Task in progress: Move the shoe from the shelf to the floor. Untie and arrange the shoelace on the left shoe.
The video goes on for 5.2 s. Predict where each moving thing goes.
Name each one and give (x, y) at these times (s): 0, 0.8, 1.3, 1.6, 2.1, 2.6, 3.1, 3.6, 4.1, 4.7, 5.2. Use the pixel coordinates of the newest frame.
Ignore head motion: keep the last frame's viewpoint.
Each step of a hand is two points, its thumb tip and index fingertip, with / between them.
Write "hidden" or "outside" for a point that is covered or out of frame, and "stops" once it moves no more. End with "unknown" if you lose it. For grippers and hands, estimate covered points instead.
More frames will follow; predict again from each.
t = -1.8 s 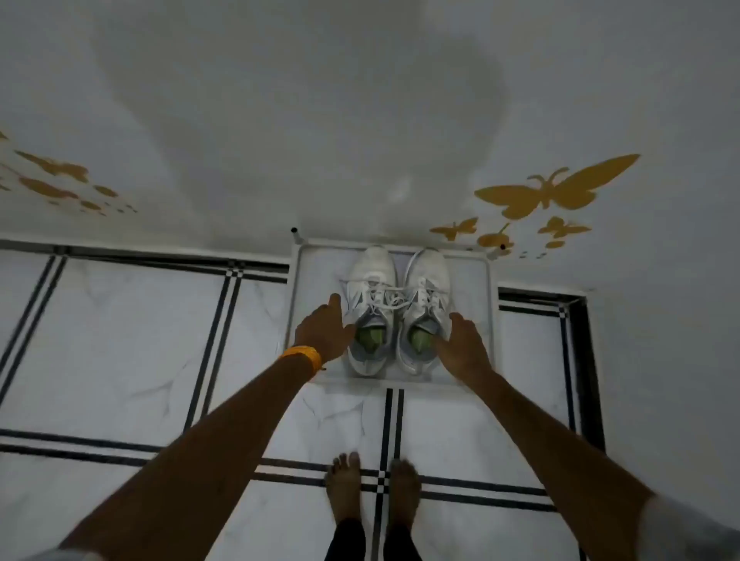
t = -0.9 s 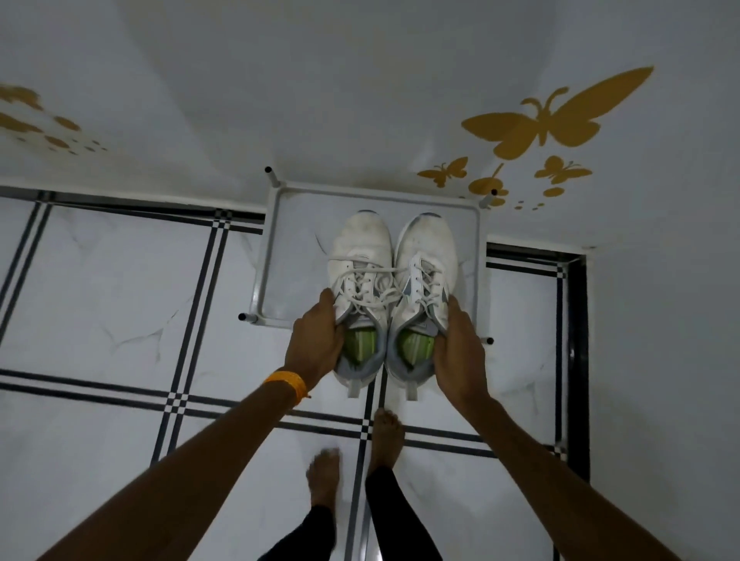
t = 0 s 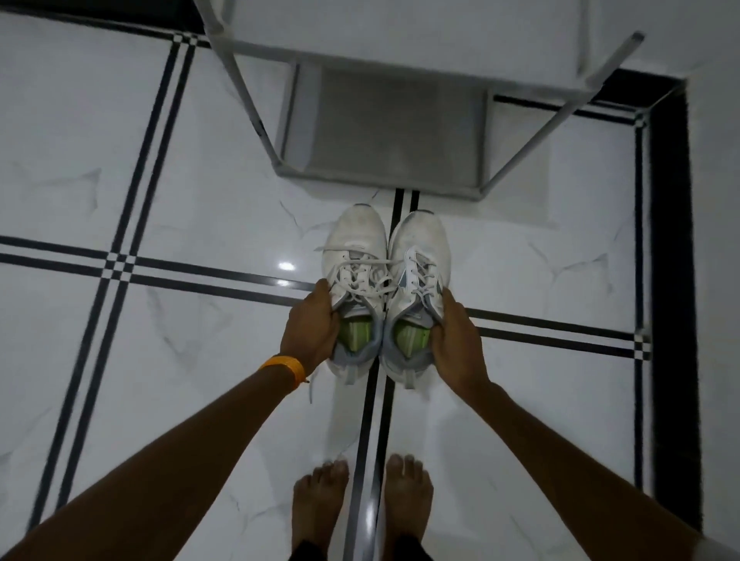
white sneaker: (356, 291) (360, 311) (361, 309) (360, 311) (359, 317) (357, 348) (357, 346) (357, 347) (359, 340) (358, 342) (360, 319)
white sneaker: (415, 296) (409, 324) stops
left hand: (345, 300)/(337, 291) (351, 293)/(351, 291) (352, 291)/(347, 299) (358, 299)/(339, 302) (355, 296)/(332, 303) (381, 280)/(372, 264) (372, 252)/(371, 268) (366, 250)/(372, 245) (369, 260)/(369, 243) (368, 240)/(366, 254) (298, 241)/(299, 228)
right hand: (436, 322)/(445, 288) (387, 311)/(381, 306) (373, 300)/(381, 306) (371, 303)/(388, 310) (378, 301)/(395, 309) (346, 243)/(366, 258) (367, 268)/(375, 270) (373, 215)/(366, 215) (397, 208)/(391, 206) (356, 263)/(369, 255) (437, 262)/(450, 265)

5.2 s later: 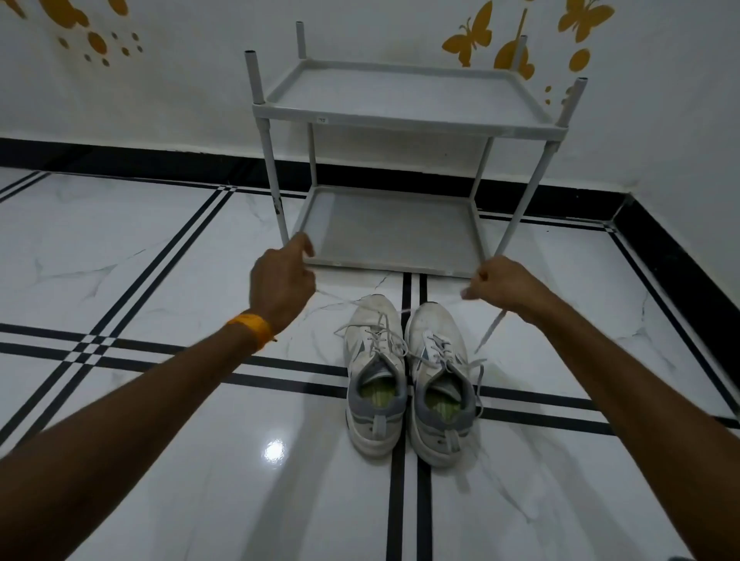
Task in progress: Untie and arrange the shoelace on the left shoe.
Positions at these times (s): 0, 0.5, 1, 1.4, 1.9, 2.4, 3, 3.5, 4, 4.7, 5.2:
left hand: (306, 269)/(309, 252) (334, 340)/(332, 329) (362, 349)/(355, 353) (358, 355)/(351, 362) (362, 355)/(355, 363) (359, 329)/(371, 330) (377, 325)/(375, 322) (386, 333)/(380, 332) (386, 337)/(385, 336) (372, 345)/(374, 348) (362, 342)/(363, 345)
right hand: (461, 295)/(476, 296) (439, 337)/(448, 321) (412, 352)/(414, 366) (411, 366)/(413, 380) (388, 336)/(377, 332) (387, 328)/(379, 324) (377, 334)/(379, 328) (378, 348)/(373, 330) (383, 348)/(389, 338) (381, 351)/(380, 337) (396, 341)/(404, 343)

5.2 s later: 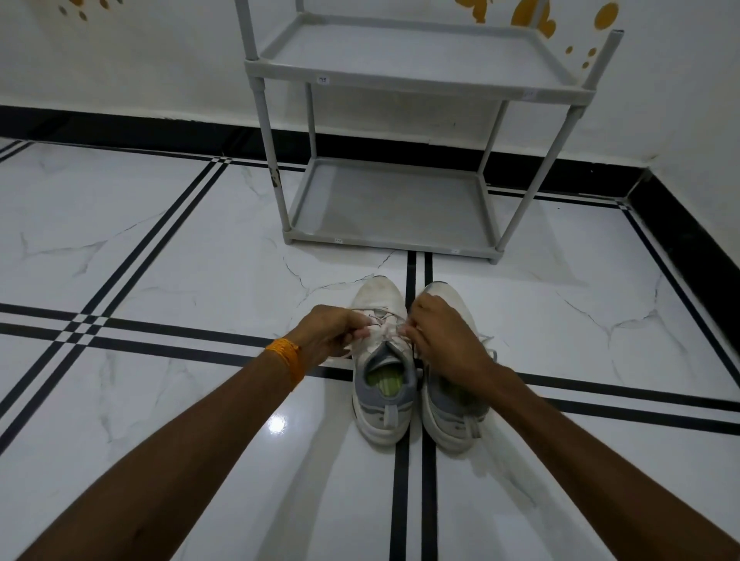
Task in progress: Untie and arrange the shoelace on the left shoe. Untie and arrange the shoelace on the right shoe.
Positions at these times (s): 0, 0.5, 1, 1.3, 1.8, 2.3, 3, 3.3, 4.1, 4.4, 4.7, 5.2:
white sneaker: (383, 359) (382, 359) (382, 356) (382, 356) (383, 358) (379, 361) (371, 363) (372, 365) (319, 370) stops
white sneaker: (452, 369) (452, 369) (452, 369) (452, 369) (452, 369) (452, 369) (452, 369) (452, 369) (463, 377) (467, 375) (442, 371) (431, 371)
left hand: (366, 323)/(367, 327) (345, 323)/(345, 327) (351, 331)/(342, 333) (328, 330)/(330, 349) (320, 338)/(321, 352) (384, 337)/(387, 324) (358, 337)/(356, 356) (354, 341)/(352, 357) (449, 351)/(446, 347) (453, 349)/(446, 361) (431, 351)/(417, 352) (423, 359)/(400, 357)
right hand: (402, 323)/(410, 325) (419, 335)/(427, 342) (432, 335)/(436, 340) (444, 351)/(436, 333) (449, 365)/(443, 348) (398, 354)/(399, 336) (393, 355)/(396, 358) (395, 356)/(398, 361) (481, 361)/(486, 349) (479, 368)/(490, 375) (459, 366)/(480, 369) (438, 368)/(472, 375)

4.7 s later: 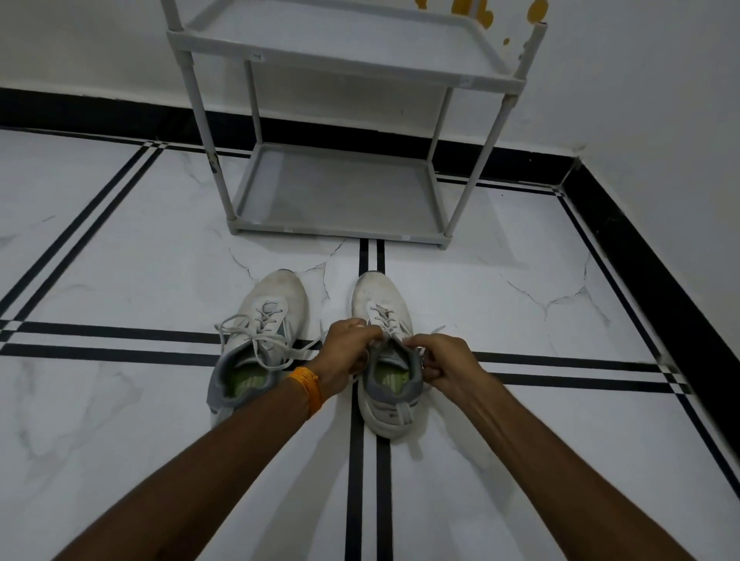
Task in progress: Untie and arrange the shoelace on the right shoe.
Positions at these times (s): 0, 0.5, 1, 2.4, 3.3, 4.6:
white sneaker: (386, 353) (376, 354) (383, 372) (388, 365) (381, 359) (377, 351)
left hand: (382, 336)/(367, 337) (374, 344)/(351, 343) (417, 317)/(406, 303) (400, 254)/(389, 243) (313, 255)/(315, 257) (353, 339)/(350, 338)
right hand: (408, 349)/(427, 349) (389, 352)/(420, 356) (384, 206)/(409, 225) (409, 239)/(406, 236) (453, 252)/(462, 269) (404, 334)/(404, 342)

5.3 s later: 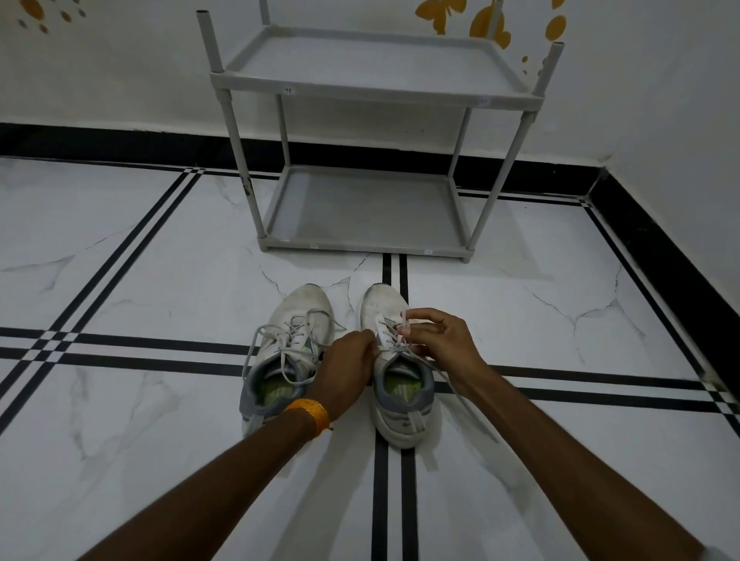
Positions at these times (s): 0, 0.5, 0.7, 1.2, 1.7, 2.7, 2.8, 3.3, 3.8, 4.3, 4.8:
left hand: (373, 347)/(371, 354) (372, 346)/(370, 350) (373, 337)/(368, 348) (401, 322)/(404, 314) (393, 319)/(396, 311) (404, 327)/(395, 332) (405, 328)/(400, 333) (395, 348)/(396, 338) (395, 340)/(400, 345) (363, 339)/(368, 339) (354, 344)/(356, 350)
right hand: (403, 334)/(403, 320) (401, 339)/(400, 320) (407, 337)/(404, 316) (405, 335)/(395, 314) (408, 325)/(394, 328) (402, 341)/(403, 321) (403, 340)/(405, 328) (412, 338)/(412, 334) (396, 341)/(401, 334) (433, 355)/(439, 357) (434, 358)/(438, 369)

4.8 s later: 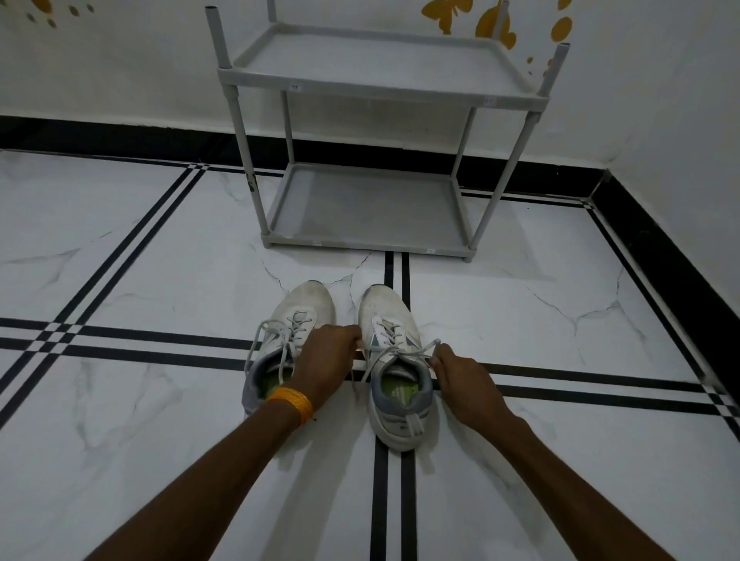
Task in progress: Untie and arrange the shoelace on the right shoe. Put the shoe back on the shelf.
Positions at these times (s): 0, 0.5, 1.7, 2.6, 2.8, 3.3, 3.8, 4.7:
white sneaker: (288, 350) (288, 350) (288, 350) (288, 350) (288, 350) (288, 350) (329, 332) outside
white sneaker: (395, 365) (396, 365) (396, 368) (386, 360) (386, 360) (392, 362) (386, 352) outside
left hand: (356, 340)/(358, 346) (333, 347)/(336, 346) (388, 347)/(388, 348) (363, 351)/(362, 356) (363, 351)/(361, 354) (279, 311)/(267, 285) (314, 336)/(310, 329) outside
right hand: (435, 356)/(439, 366) (437, 367)/(439, 367) (415, 362)/(426, 362) (421, 366)/(435, 370) (422, 367)/(435, 371) (384, 360)/(419, 332) (397, 368)/(404, 354) outside

